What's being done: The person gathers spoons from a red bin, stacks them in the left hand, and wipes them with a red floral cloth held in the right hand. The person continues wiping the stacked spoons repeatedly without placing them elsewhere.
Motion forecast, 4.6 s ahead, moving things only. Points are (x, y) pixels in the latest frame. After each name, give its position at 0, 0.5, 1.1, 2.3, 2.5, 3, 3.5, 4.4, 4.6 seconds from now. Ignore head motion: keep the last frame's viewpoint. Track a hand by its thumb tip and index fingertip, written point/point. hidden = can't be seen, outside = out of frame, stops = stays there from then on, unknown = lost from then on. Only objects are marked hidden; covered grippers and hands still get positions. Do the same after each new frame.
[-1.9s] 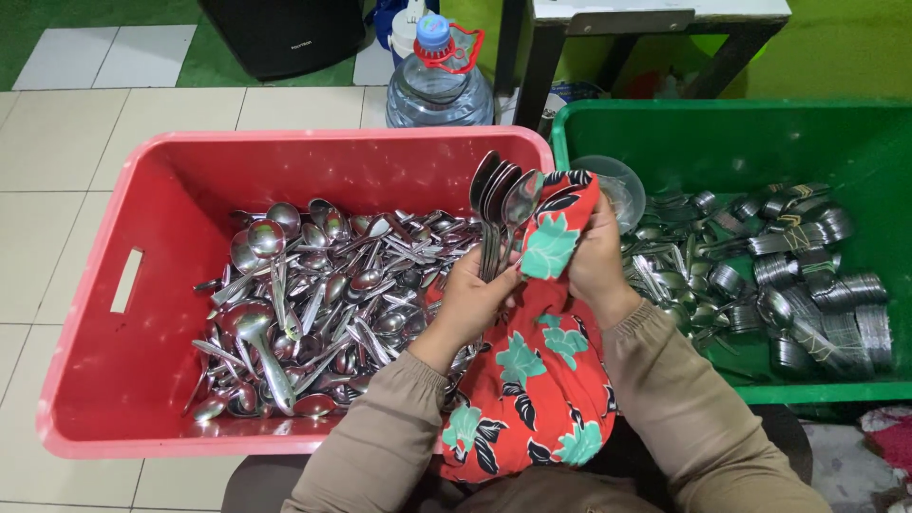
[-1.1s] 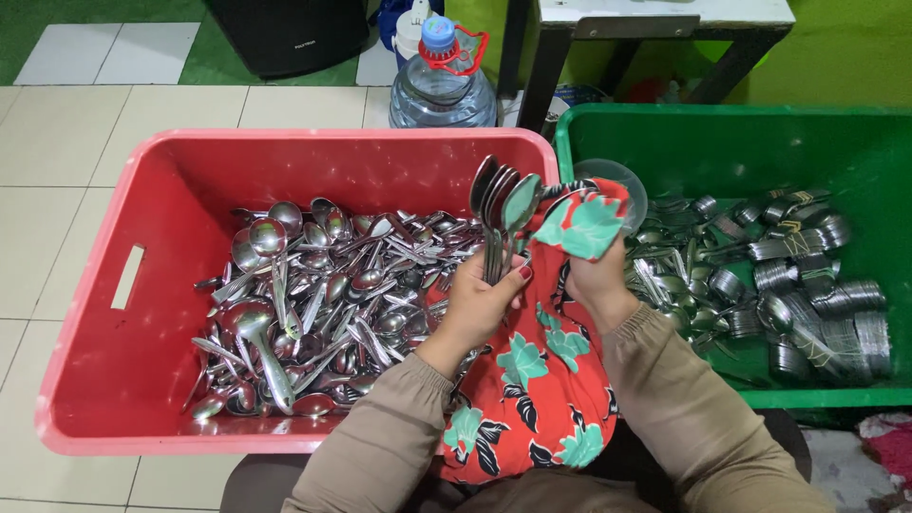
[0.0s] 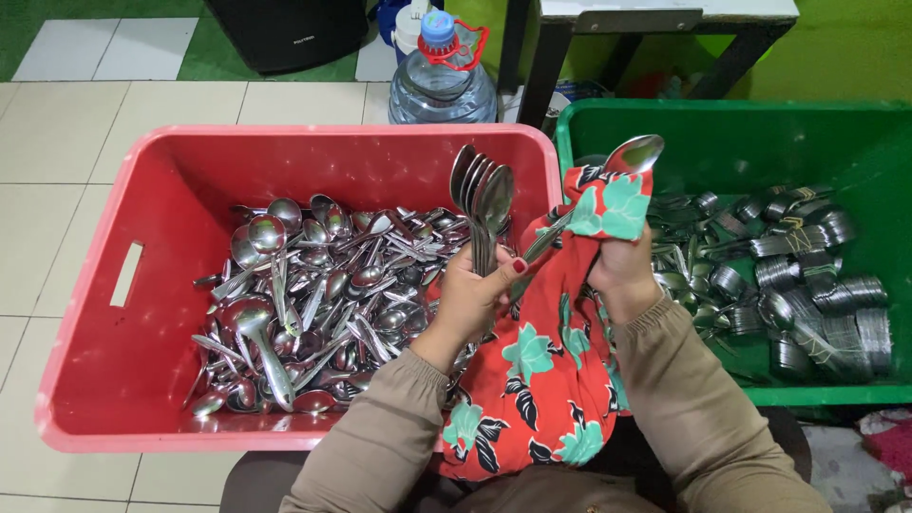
red floral cloth: (549, 339) (533, 353) (547, 328) (545, 342) (543, 344) (538, 355) (549, 339) (546, 339) (548, 330)
bunch of metal spoons: (482, 205) (467, 204) (497, 198) (505, 215) (498, 218) (484, 213) (493, 213) (477, 202) (497, 206)
metal spoon: (591, 194) (588, 174) hidden hidden hidden hidden hidden hidden hidden
metal spoon: hidden hidden hidden hidden hidden (541, 211) (592, 203) (667, 180) hidden
left hand: (523, 258)/(510, 260) (512, 253)/(499, 260) (505, 248)/(520, 236) (528, 267)/(527, 270) (524, 266)/(522, 269) (517, 262)/(513, 267) (522, 261)/(516, 266) (496, 251)/(513, 250) (508, 251)/(531, 242)
right hand: (597, 202)/(590, 196) (559, 223)/(547, 230) (639, 180)/(579, 166) (565, 218)/(583, 201) (557, 226)/(572, 210) (546, 234)/(553, 221) (612, 208)/(596, 196) (589, 203)/(591, 190) (643, 183)/(594, 166)

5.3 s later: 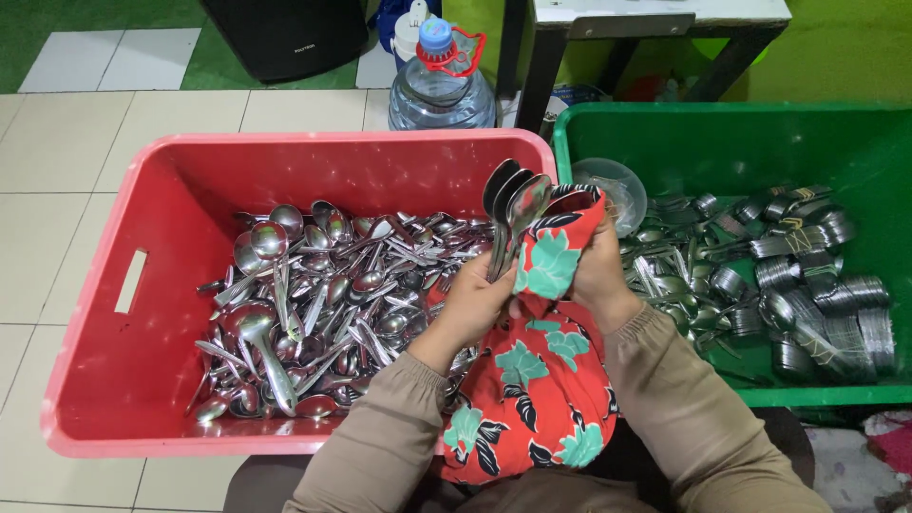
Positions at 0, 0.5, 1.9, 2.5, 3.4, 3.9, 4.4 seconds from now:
bunch of metal spoons: (510, 217) (512, 217) (473, 211) (465, 207) (506, 215) (512, 218) (484, 220)
metal spoon: hidden hidden (586, 199) (618, 169) (723, 309) stops
left hand: (520, 263)/(522, 273) (528, 266)/(524, 272) (518, 265)/(508, 266) (496, 254)/(498, 252) (518, 265)/(524, 265) (523, 271)/(527, 266) (517, 268)/(518, 266)
right hand: (577, 204)/(553, 207) (559, 216)/(570, 208) (594, 209)/(588, 201) (570, 221)/(557, 214) (565, 208)/(545, 202) (563, 206)/(577, 196) (564, 220)/(563, 220)

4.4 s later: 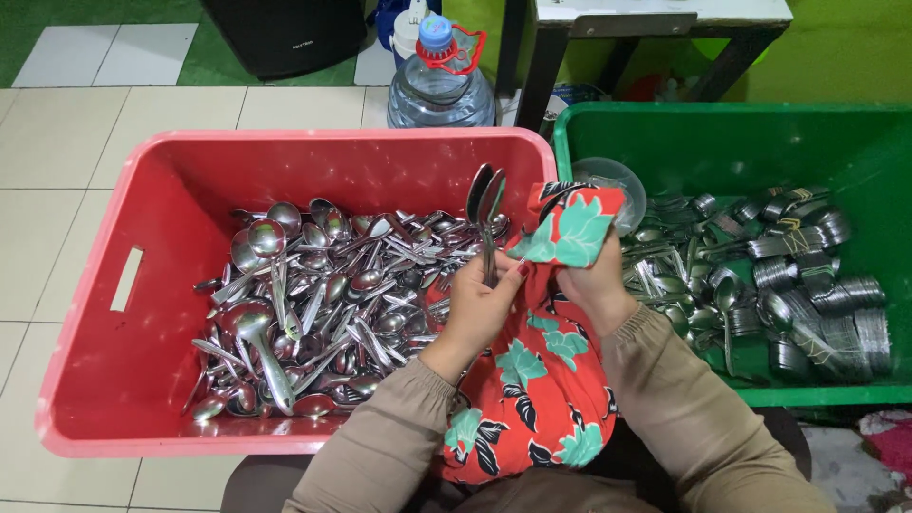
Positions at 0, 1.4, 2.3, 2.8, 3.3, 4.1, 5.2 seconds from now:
bunch of metal spoons: (486, 219) (468, 213) (497, 209) (518, 223) (527, 227) (494, 221) (476, 218)
metal spoon: hidden hidden hidden hidden hidden (542, 206) (577, 187)
left hand: (519, 268)/(519, 266) (515, 256)/(509, 260) (505, 247)/(529, 251) (517, 266)/(530, 277) (528, 272)/(538, 275) (510, 267)/(516, 277) (525, 263)/(513, 270)
right hand: (567, 220)/(566, 220) (563, 218)/(548, 225) (582, 193)/(554, 194) (572, 205)/(542, 199) (558, 209)/(576, 194) (548, 212)/(549, 225) (558, 204)/(547, 221)

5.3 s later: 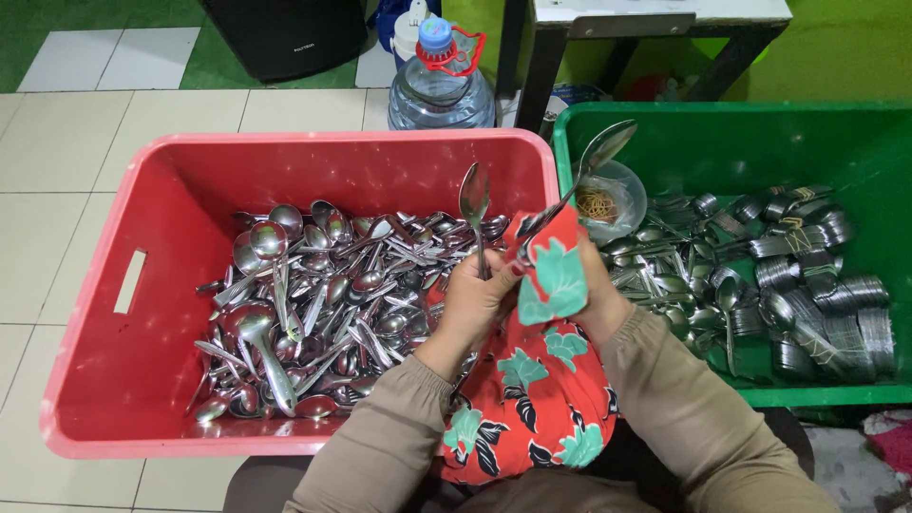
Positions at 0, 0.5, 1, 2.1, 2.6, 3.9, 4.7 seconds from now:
red floral cloth: (534, 356) (547, 334) (538, 354) (539, 357) (546, 343) (564, 309) (600, 304)
bunch of metal spoons: (476, 218) (490, 218) hidden (533, 223) (569, 215) hidden hidden
left hand: (520, 261)/(509, 270) (490, 244)/(526, 273) (524, 273)/(532, 306) (511, 274)/(522, 294) (516, 259)/(533, 274) (490, 237)/(507, 256) (560, 328)/(567, 294)
right hand: (555, 211)/(542, 228) (564, 215)/(547, 228) (534, 236)/(552, 208) (538, 228)/(534, 238) (595, 202)/(586, 208) (628, 210)/(632, 199) (692, 156)/(719, 132)

